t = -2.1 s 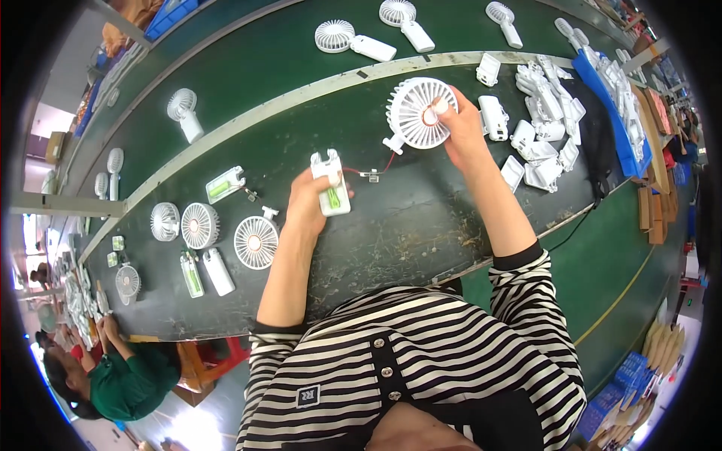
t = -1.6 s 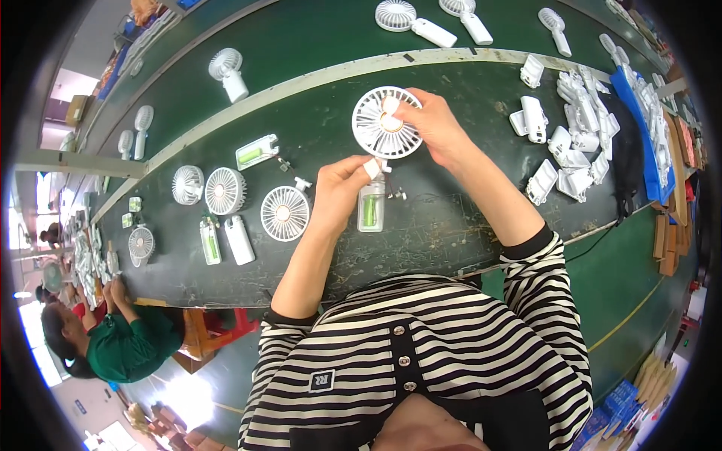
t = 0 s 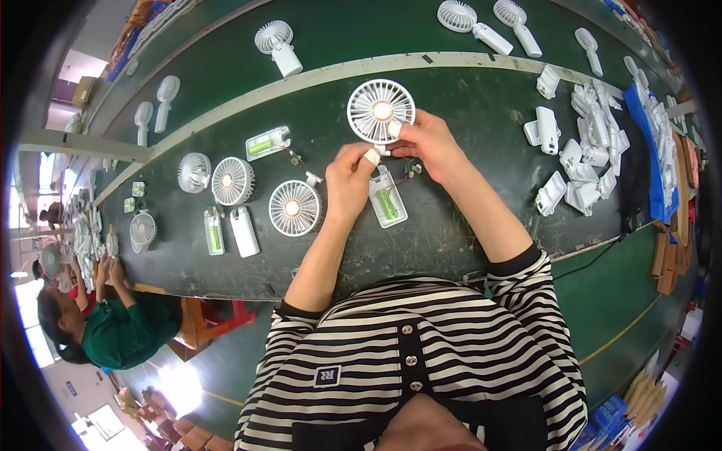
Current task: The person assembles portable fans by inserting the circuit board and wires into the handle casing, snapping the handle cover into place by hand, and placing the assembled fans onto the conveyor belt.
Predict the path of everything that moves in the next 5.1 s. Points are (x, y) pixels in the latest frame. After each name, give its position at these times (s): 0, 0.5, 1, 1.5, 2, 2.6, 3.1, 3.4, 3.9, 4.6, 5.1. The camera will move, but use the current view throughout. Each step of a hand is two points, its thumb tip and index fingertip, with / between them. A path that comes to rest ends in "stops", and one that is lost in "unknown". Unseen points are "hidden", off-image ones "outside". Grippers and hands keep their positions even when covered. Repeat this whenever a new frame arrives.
round white fan head: (380, 110) (397, 125) (394, 135) (371, 127) (410, 147) (379, 131) (381, 141) (383, 143) (383, 143) (384, 147) (388, 151)
white handle casing with green battery: (386, 197) (387, 194) (385, 200) (375, 198) (387, 222) (390, 206) (397, 208) (395, 209) (392, 211) (395, 216) (398, 218)
small wired circuit board: (413, 170) (413, 170) (421, 188) (401, 179) (387, 197) (392, 197) (394, 182) (392, 178) (390, 180) (393, 193) (394, 195)
left hand: (375, 157)/(370, 148) (393, 195)/(378, 171) (388, 187)/(396, 175) (372, 159)/(382, 165) (391, 187)/(405, 194) (382, 168)/(396, 168) (378, 169)/(394, 170) (378, 172)/(394, 168) (378, 170)/(394, 171) (383, 185)/(395, 185) (395, 191)/(400, 191)
right hand: (396, 125)/(390, 120) (410, 141)/(404, 133) (404, 152)/(399, 143) (416, 158)/(413, 138) (406, 203)/(400, 188) (412, 201)/(411, 198) (417, 186)/(410, 179) (417, 180)/(409, 174) (413, 182)/(407, 174) (409, 197)/(405, 189) (415, 200)/(413, 193)

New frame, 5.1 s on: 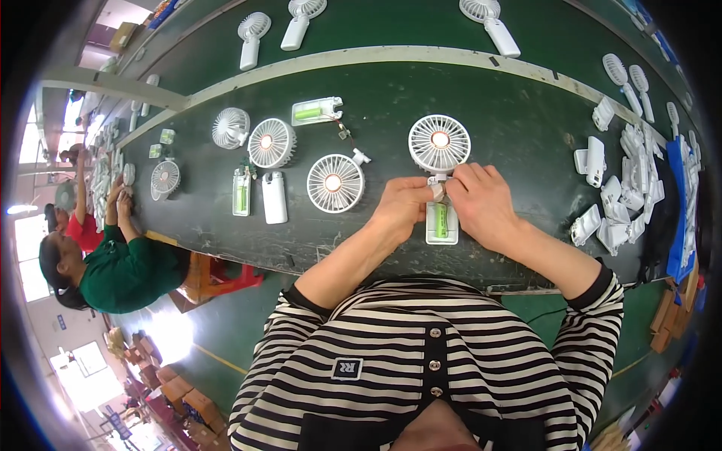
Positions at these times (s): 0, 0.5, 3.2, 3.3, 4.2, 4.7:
round white fan head: (439, 143) (442, 140) (425, 138) (428, 138) (421, 138) (427, 141)
white handle casing with green battery: (441, 215) (440, 213) (420, 207) (422, 207) (423, 206) (432, 211)
small wired circuit board: (440, 189) (437, 189) (423, 185) (425, 185) (425, 184) (431, 190)
white handle cover: (584, 224) (584, 224) (584, 224) (584, 224) (510, 200) (505, 191)
bunch of white handle covers: (619, 212) (619, 212) (619, 212) (626, 206) (562, 138) (562, 138)
left hand: (438, 186)/(443, 186) (429, 188)/(442, 187) (423, 179)/(431, 180) (425, 179)/(433, 180) (422, 176)/(429, 179) (430, 180)/(437, 183)
right hand: (458, 199)/(458, 192) (458, 196)/(457, 189) (578, 205)/(599, 191) (594, 213)/(614, 204) (516, 207)/(523, 171) (504, 205)/(504, 166)

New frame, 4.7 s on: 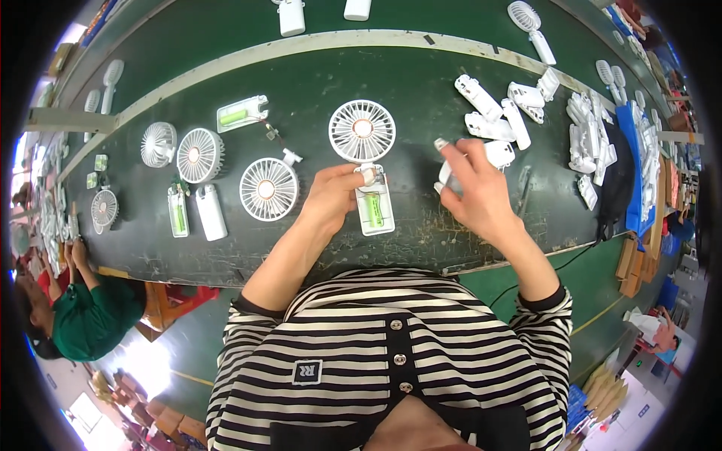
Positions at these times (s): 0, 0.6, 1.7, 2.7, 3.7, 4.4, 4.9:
round white fan head: (362, 131) (378, 144) (379, 145) (378, 142) (371, 128) (358, 116) outside
white handle casing with green battery: (375, 203) (395, 215) (396, 214) (399, 214) (403, 199) (396, 182) (401, 14)
small wired circuit board: (371, 182) (391, 193) hidden hidden hidden hidden hidden
white handle cover: (450, 175) (422, 180) (398, 210) (401, 214) (407, 196) (399, 181) (398, 12)
left hand: (369, 172)/(377, 173) (392, 185)/(398, 185) (375, 167)/(398, 174) (395, 175)/(403, 180) (401, 179)/(404, 159) (397, 161)/(398, 148) (265, 195)/(253, 172)
right hand: (450, 188)/(447, 149) (437, 205)/(444, 171) (404, 240)/(414, 195) (404, 248)/(413, 195) (389, 201)/(390, 186) (389, 188)/(385, 174) (394, 23)/(402, 6)

